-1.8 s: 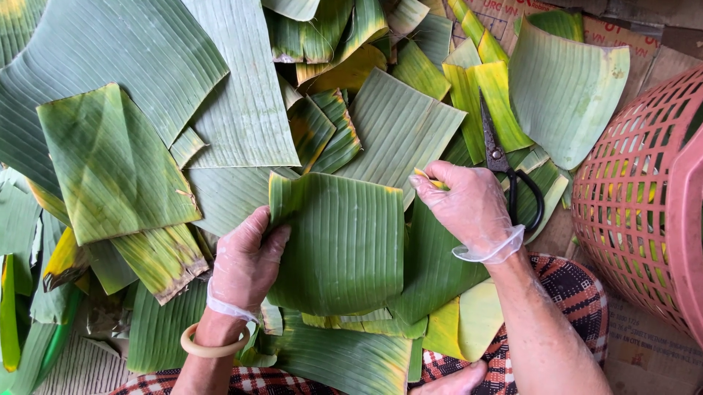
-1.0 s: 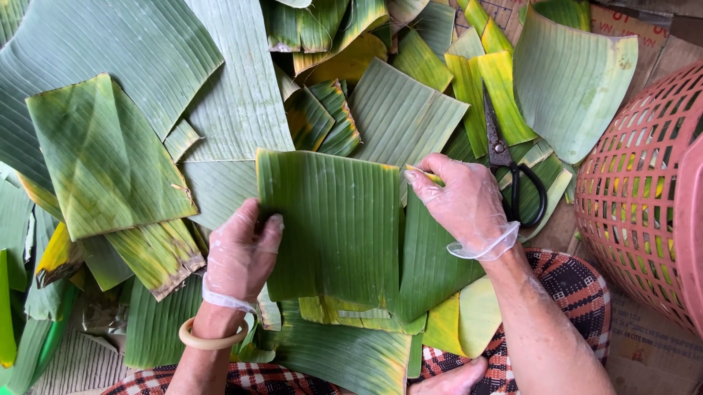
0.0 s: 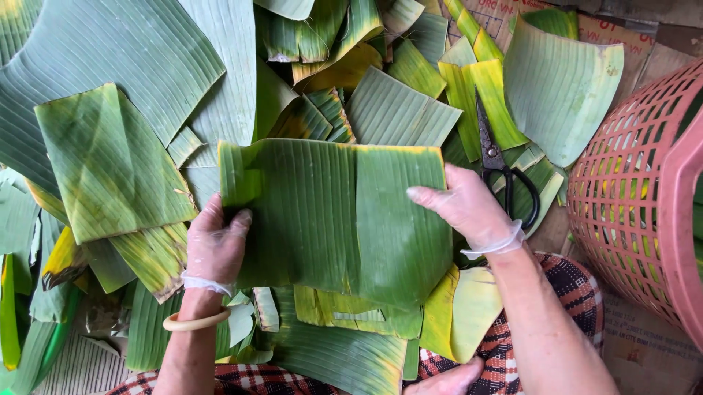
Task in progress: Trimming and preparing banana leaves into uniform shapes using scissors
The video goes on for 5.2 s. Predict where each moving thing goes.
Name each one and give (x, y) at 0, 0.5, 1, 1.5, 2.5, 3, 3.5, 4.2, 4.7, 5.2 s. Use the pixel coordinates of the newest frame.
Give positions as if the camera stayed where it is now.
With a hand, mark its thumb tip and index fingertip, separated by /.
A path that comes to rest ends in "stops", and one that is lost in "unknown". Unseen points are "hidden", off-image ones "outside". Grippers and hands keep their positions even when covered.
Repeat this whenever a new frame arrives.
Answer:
black metal scissors: (494, 160) (494, 160) (489, 155) (494, 187) (415, 234) (377, 237) (464, 202) (422, 216) (410, 223) (410, 224)
dark green banana leaf piece with rounded corner: (401, 228) (409, 237) (334, 227) (311, 218) (328, 273) (331, 300) outside (179, 180) (239, 208) (155, 245)
dark green ribbed banana leaf piece: (299, 214) (324, 229) (348, 229) (372, 229) hidden hidden hidden (92, 230) (122, 220) (105, 206)
left hand: (251, 214)/(245, 189) (292, 225)/(295, 205) (298, 225)/(291, 200) (279, 220)/(279, 200) (284, 256)/(293, 231) (288, 277)/(292, 267) outside (200, 273)/(190, 220) (201, 242)/(216, 218) outside
right hand: (409, 184)/(430, 164) (423, 172)/(440, 173) (473, 196)/(488, 170) (495, 221)/(487, 206) (417, 274)/(428, 246) (379, 274)/(405, 247) (471, 235)/(458, 219) (426, 251)/(442, 234) (419, 259)/(439, 240) (421, 262)/(439, 242)

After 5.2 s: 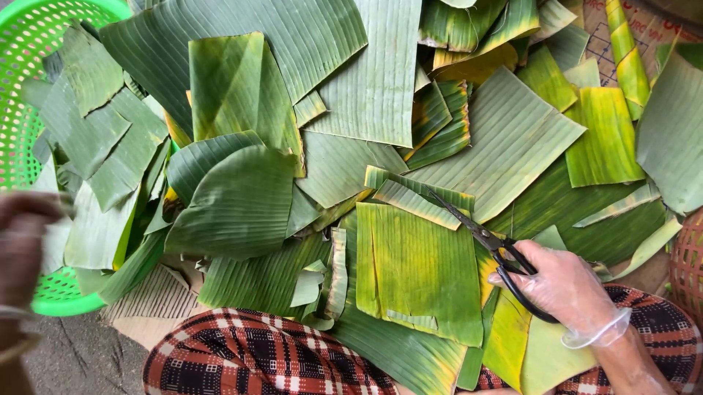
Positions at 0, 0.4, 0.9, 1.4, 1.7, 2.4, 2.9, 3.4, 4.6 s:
dark green banana leaf piece with rounded corner: (236, 205) (265, 204) (251, 198) (247, 203) (255, 208) stops
dark green ribbed banana leaf piece: (203, 159) (221, 157) (207, 147) (203, 148) (226, 163) stops
left hand: (97, 219)/(102, 212) (222, 227)/(221, 211) (190, 214)/(193, 205) (172, 212)/(180, 201) (173, 214)/(180, 202) (174, 217)/(184, 205) (174, 215)/(184, 204) (170, 213)/(179, 204) (188, 217)/(194, 204)
right hand: (493, 284)/(514, 268) (492, 279)/(514, 267) (504, 276)/(515, 260) (504, 275)/(518, 261) (506, 277)/(519, 263) (508, 277)/(518, 260) (507, 276)/(517, 261) (508, 275)/(516, 257) (500, 276)/(513, 249)

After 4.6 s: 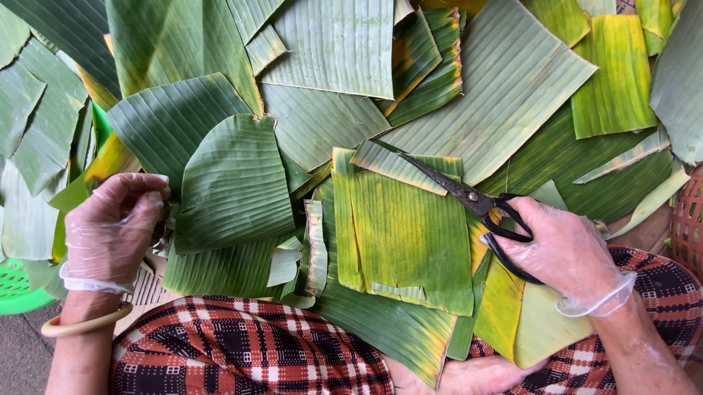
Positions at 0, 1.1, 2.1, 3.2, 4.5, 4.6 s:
black metal scissors: (479, 203) (506, 183) (516, 167) (561, 163) (526, 161) (525, 161)
square yellow-green banana leaf piece: (403, 236) (421, 199) (452, 268) (412, 185) stops
pale grey-green rectangular banana leaf: (511, 88) (511, 88) (511, 88) outside hidden hidden
left hand: (155, 199)/(160, 185) (351, 229)/(347, 188) (385, 235)/(395, 200) (168, 31)/(120, 36) (394, 181)/(391, 160) (386, 169)/(381, 160)
right hand: (499, 243)/(513, 213) (498, 226)/(522, 194) (508, 217)/(533, 189) (534, 191)/(551, 185) (518, 199)/(531, 187) (515, 203)/(528, 188)

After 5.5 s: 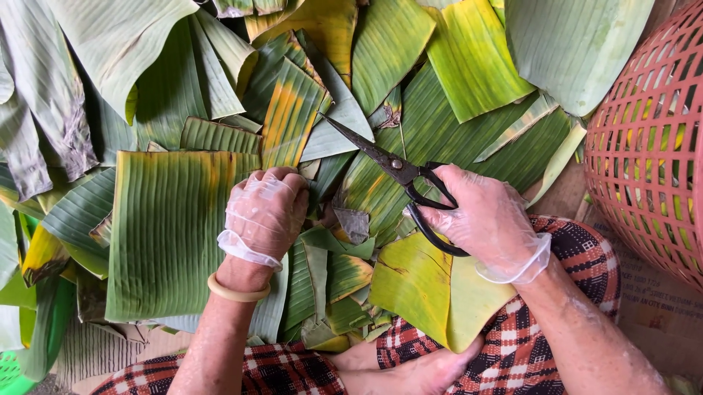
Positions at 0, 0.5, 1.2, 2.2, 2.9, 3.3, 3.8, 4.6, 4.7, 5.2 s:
black metal scissors: (403, 171) (403, 170) (407, 168) (415, 154) (415, 149) (414, 151) (415, 154) (410, 158) stops
large dark green streaked banana leaf: (434, 143) (434, 143) (446, 148) (145, 67) stops
split green banana leaf with brown edge: hidden hidden hidden (360, 207) (370, 234) (375, 230) (380, 228) (372, 226) stops
left hand: (305, 194)/(301, 189) (338, 215)/(315, 184) (380, 247)/(367, 207) (312, 197)/(310, 198) (405, 313)/(380, 255) (374, 277)/(379, 260) (371, 271)/(376, 249) (354, 255)/(365, 243) stops
right hand: (417, 215)/(433, 190) (415, 213)/(434, 189) (416, 208)/(435, 187) (430, 200)/(441, 175) (430, 198)/(442, 170) (432, 199)/(443, 170) (434, 199)/(442, 172) (430, 202)/(442, 167) (432, 204)/(442, 170) (429, 206)/(440, 175)

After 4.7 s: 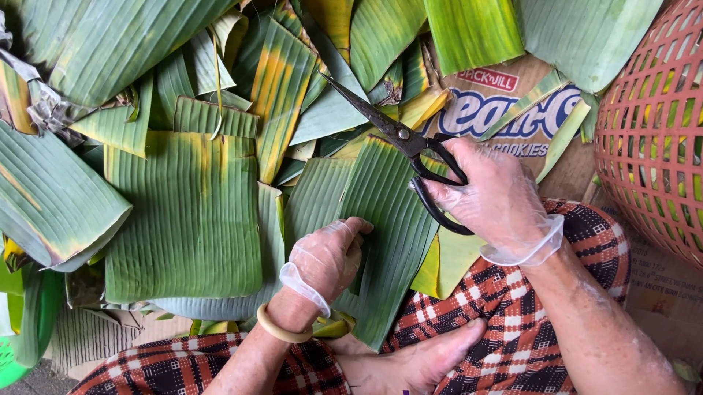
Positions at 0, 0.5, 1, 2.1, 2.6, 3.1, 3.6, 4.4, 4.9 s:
black metal scissors: (411, 143) (407, 145) (403, 148) (398, 155) (398, 155) (400, 148) (422, 118) (438, 111) (435, 112)
split green banana leaf with brown edge: (370, 212) (370, 212) (366, 211) (362, 211) (362, 211) (362, 211) (362, 221) (138, 50) outside
left hand: (350, 241)/(363, 231) (355, 243)/(364, 230) (355, 241)/(364, 229) (355, 241)/(362, 229) (355, 240)/(362, 228) (355, 242)/(363, 228) (336, 222)/(293, 160) (50, 81)/(9, 82) (281, 129)/(278, 125)
right hand: (433, 189)/(445, 154) (430, 191)/(443, 159) (427, 193)/(438, 159) (427, 198)/(434, 166) (427, 199)/(438, 166) (426, 193)/(436, 157) (431, 171)/(442, 147) (442, 164)/(452, 137) (439, 163)/(450, 143)

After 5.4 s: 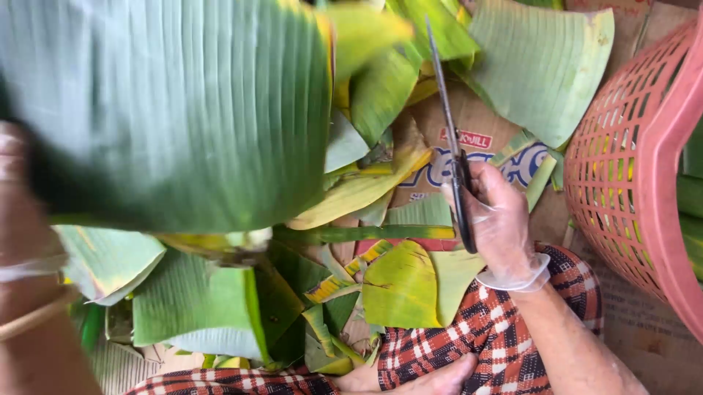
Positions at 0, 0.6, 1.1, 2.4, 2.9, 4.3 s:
black metal scissors: (457, 165) (425, 178) (453, 185) hidden hidden hidden
broad dark banana leaf with orange edge: (176, 115) (269, 128) (308, 211) (421, 308) (379, 244) (387, 283)
orange-striped banana leaf scrap: hidden hidden (381, 100) (426, 166) stops
left hand: (39, 141)/(32, 147) (228, 179)/(186, 150) (252, 251)/(246, 219) (357, 261)/(387, 273) (232, 205)/(232, 202) (323, 221)/(338, 210)
right hand: (444, 189)/(450, 179) (437, 217)/(451, 197) (347, 187)/(358, 162) (423, 224)/(418, 228) (437, 182)/(441, 188) (421, 180)/(424, 187)

